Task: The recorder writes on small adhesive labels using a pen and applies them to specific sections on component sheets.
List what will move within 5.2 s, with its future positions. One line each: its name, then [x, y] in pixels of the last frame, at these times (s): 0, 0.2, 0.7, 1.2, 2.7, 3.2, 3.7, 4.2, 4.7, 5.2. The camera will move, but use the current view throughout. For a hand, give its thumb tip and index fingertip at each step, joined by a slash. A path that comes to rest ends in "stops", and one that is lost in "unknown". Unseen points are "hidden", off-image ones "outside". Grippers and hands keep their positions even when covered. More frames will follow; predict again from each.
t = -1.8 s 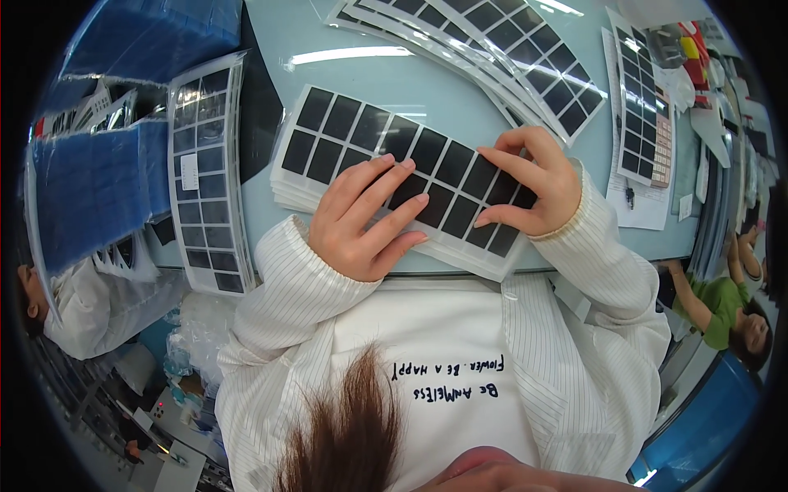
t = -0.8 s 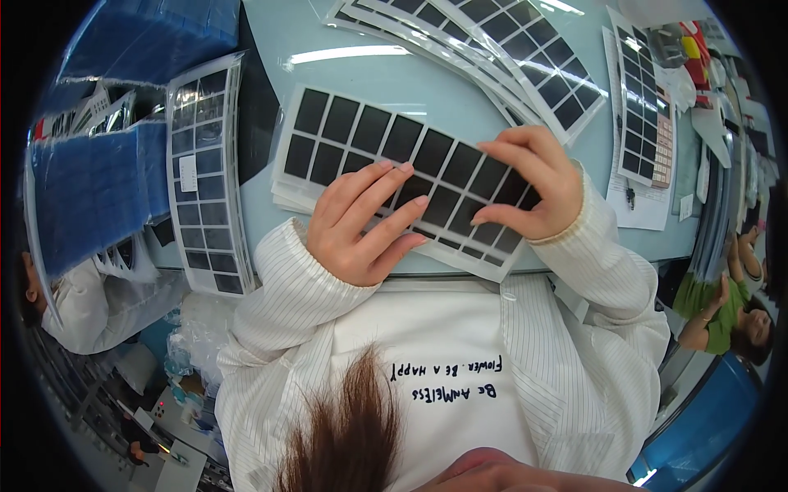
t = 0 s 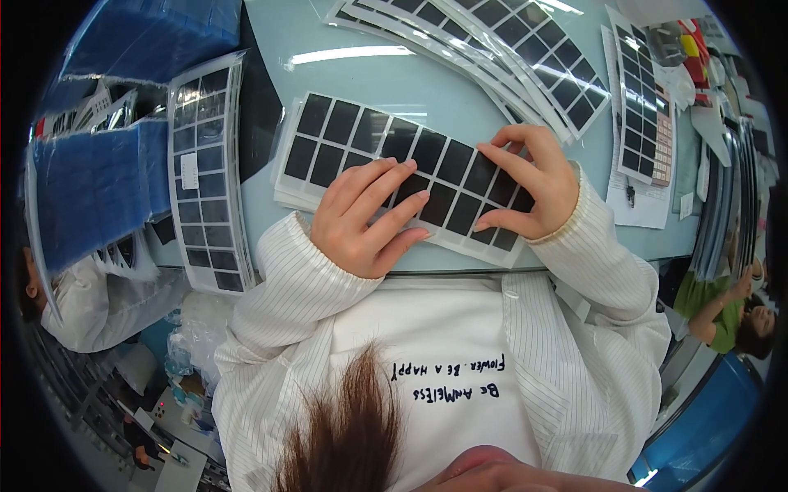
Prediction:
white sheet with black rectangles: [410, 170] [414, 146] [517, 36] [517, 36] hidden hidden hidden hidden hidden hidden
white sheet with black rectangles: hidden hidden [404, 176] [431, 123] [509, 29] hidden hidden hidden hidden hidden
white sheet with black rectangles: hidden hidden hidden hidden [650, 28] [501, 9] [480, 40] [482, 26] [498, 38] hidden
white sheet with black rectangles: hidden hidden hidden hidden [404, 175] [404, 175] [404, 175] [404, 175] [408, 164] [515, 29]
right hand: [484, 227]/[487, 148] [501, 197]/[512, 131] [514, 170]/[526, 93] [518, 159]/[536, 100] [669, 4]/outside [521, 23]/outside [494, 86]/[535, 28] [515, 107]/[537, 27] [472, 213]/[488, 142] [568, 53]/[579, 22]

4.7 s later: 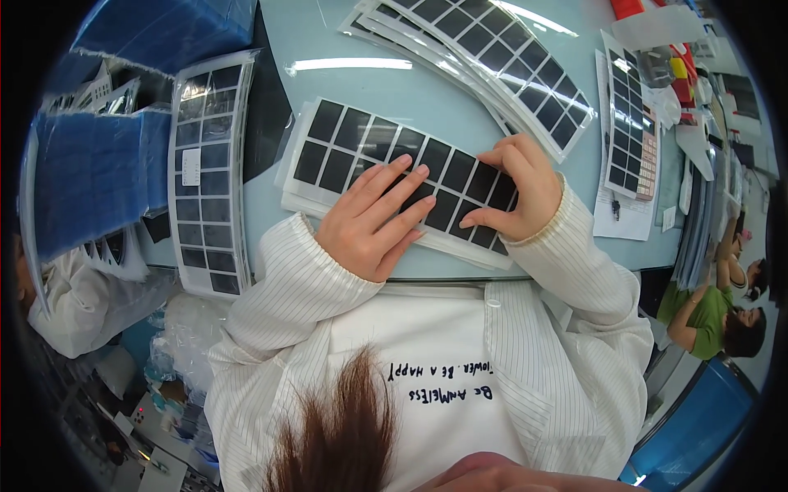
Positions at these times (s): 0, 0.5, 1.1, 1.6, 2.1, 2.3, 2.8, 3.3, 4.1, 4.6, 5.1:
white sheet with black rectangles: [412, 175] [517, 50] [511, 59] hidden hidden hidden hidden hidden hidden hidden hidden
white sheet with black rectangles: hidden [414, 188] [415, 167] [498, 53] [506, 58] hidden hidden hidden hidden hidden hidden
white sheet with black rectangles: hidden hidden hidden [411, 186] [410, 181] [489, 56] [504, 57] hidden hidden hidden hidden
white sheet with black rectangles: hidden hidden hidden hidden hidden [410, 189] [410, 185] [501, 55] [508, 52] hidden hidden
white sheet with black rectangles: hidden hidden hidden hidden hidden hidden hidden [406, 181] [416, 118] [515, 57] [515, 57]
white sheet with black rectangles: hidden hidden hidden hidden hidden hidden hidden hidden [389, 198] [396, 187] [419, 151]
left hand: [405, 230]/[426, 203] [410, 237]/[426, 213] [413, 244]/[432, 210] [416, 250]/[432, 214] [416, 259]/[429, 236] [422, 259]/[427, 226] [417, 258]/[431, 218] [419, 260]/[432, 225] [410, 267]/[423, 238] [414, 250]/[425, 221] [373, 261]/[388, 239]
right hand: [469, 224]/[487, 156] [566, 75]/[578, 47] [471, 223]/[488, 152] [540, 109]/[562, 57] [475, 221]/[499, 153] [537, 114]/[570, 60] [460, 248]/[474, 156] [539, 98]/[557, 62] [500, 196]/[522, 139] [458, 259]/[470, 161] [488, 198]/[518, 140]

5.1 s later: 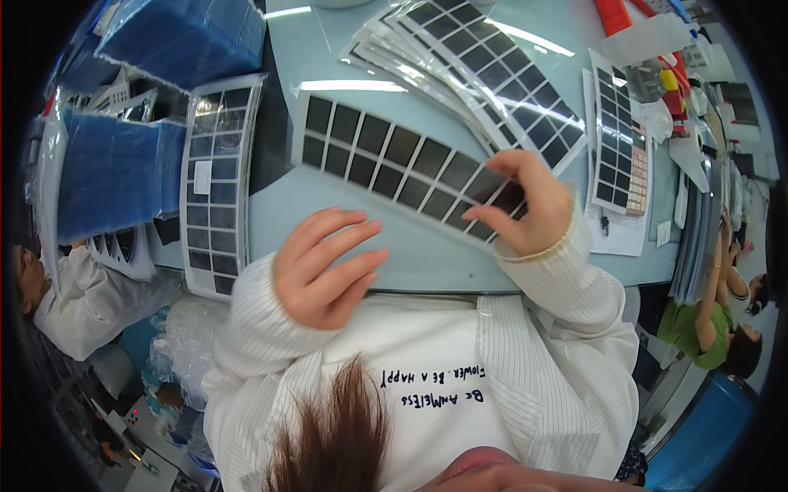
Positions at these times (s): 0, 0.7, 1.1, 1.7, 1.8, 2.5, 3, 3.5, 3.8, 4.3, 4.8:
stack of white sheets with black rectangles: [474, 80] [498, 90] [468, 82] [464, 85] [467, 89] [468, 83] [469, 139] [461, 212] [459, 166] [461, 177] [452, 180]
white sheet with black rectangles: [409, 170] [500, 85] hidden hidden hidden hidden hidden hidden hidden hidden hidden
left hand: [364, 269]/[377, 249] [419, 31]/outside [382, 6]/[357, 4] [380, 16]/[353, 14] [375, 18]/[349, 19] [390, 21]/[381, 34] [348, 141]/[339, 98] [339, 203]/[304, 86] [332, 114]/[303, 84] [308, 129]/[319, 106] [344, 202]/[323, 137]
right hand: [475, 215]/[503, 160] [524, 191]/[567, 156] [533, 170]/[561, 141] [531, 169]/[557, 133] [530, 169]/[557, 133] [524, 164]/[558, 132] [531, 191]/[590, 132] [506, 220]/[603, 164] [524, 206]/[603, 156] [521, 218]/[600, 153] [514, 216]/[555, 176]

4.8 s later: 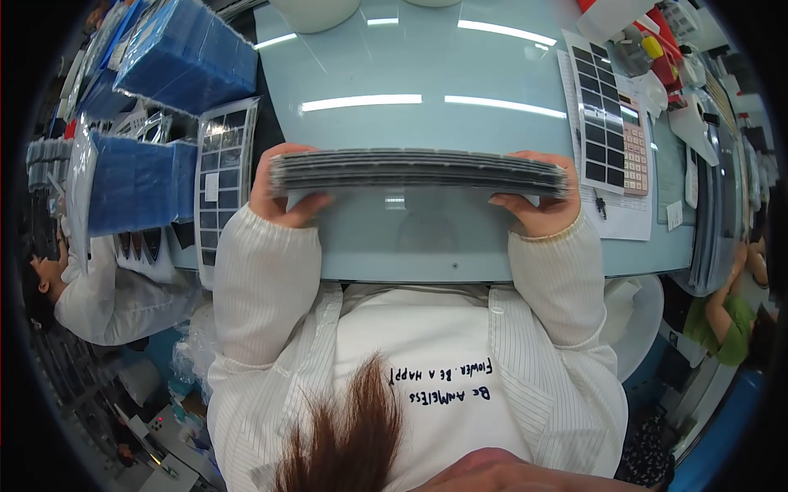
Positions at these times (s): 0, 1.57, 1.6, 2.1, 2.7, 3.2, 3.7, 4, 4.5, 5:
stack of white sheets with black rectangles: [416, 170] [388, 211] [386, 213] [389, 216] [384, 221] [400, 208] [399, 206] [382, 214] [385, 216] [386, 231]
pair of white sheets with black rectangles: hidden [390, 199] [388, 200] [403, 186] [419, 163] [456, 96] [419, 85] [419, 85] hidden hidden
pair of white sheets with black rectangles: hidden hidden hidden hidden hidden [411, 204] [409, 203] [409, 194] [466, 118] [477, 115]
left hand: [325, 200]/[304, 145] [258, 251]/[225, 177] [263, 239]/[235, 162] [334, 196]/[358, 107] [332, 190]/[351, 96] [333, 190]/[348, 91] [334, 183]/[352, 93] [338, 171]/[351, 87] [334, 138]/[328, 84] [336, 209]/[341, 164]
right hand: [493, 203]/[528, 157] [407, 240]/[403, 154] [407, 240]/[403, 154] [415, 204]/[424, 155] [445, 137]/[450, 134] [470, 67]/[473, 62] [432, 127]/[428, 88] [413, 200]/[408, 156] [470, 104]/[463, 77] [497, 92]/[499, 48]

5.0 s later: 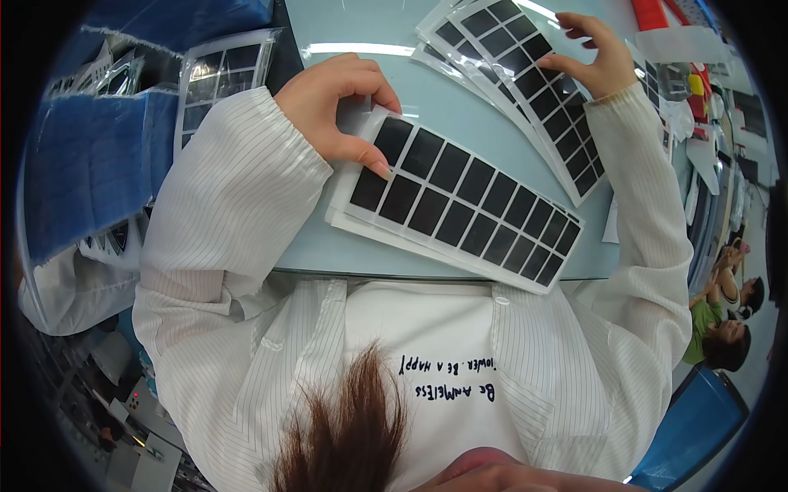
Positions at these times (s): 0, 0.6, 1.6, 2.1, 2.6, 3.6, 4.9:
stack of white sheets with black rectangles: [458, 205] [439, 228] [454, 222] [449, 218] [440, 223] [452, 214] [460, 206]
pair of white sheets with black rectangles: [462, 202] [477, 191] [537, 94] [526, 71] [526, 71] hidden hidden
pair of white sheets with black rectangles: hidden hidden [461, 220] [468, 187] [475, 167] [507, 72] hidden
pair of white sheets with black rectangles: hidden hidden hidden hidden hidden [469, 187] [528, 80]
left hand: [377, 173]/[386, 115] [369, 193]/[399, 117] [358, 185]/[385, 127] [383, 160]/[399, 110] [374, 163]/[400, 97] [381, 175]/[405, 107] [363, 179]/[392, 113]
right hand: [552, 62]/[561, 18] [508, 213]/[519, 160] [562, 91]/[563, 49] [496, 218]/[493, 135] [512, 203]/[515, 141] [527, 176]/[529, 89] [563, 85]/[572, 34]

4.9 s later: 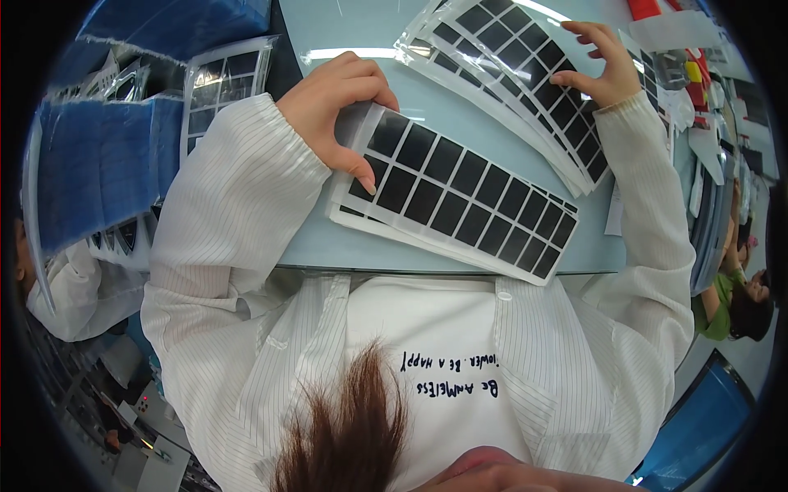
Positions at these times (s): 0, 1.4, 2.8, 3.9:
stack of white sheets with black rectangles: [456, 199] [453, 196] [440, 208] [444, 208]
pair of white sheets with black rectangles: [465, 197] [538, 71] [533, 61] hidden
pair of white sheets with black rectangles: hidden [461, 194] [474, 160] [504, 106]
left hand: [363, 177]/[387, 112] [358, 178]/[386, 111] [366, 157]/[389, 93] [376, 175]/[333, 159]
right hand: [559, 77]/[564, 25] [572, 69]/[568, 26] [514, 186]/[508, 132] [564, 115]/[547, 70]

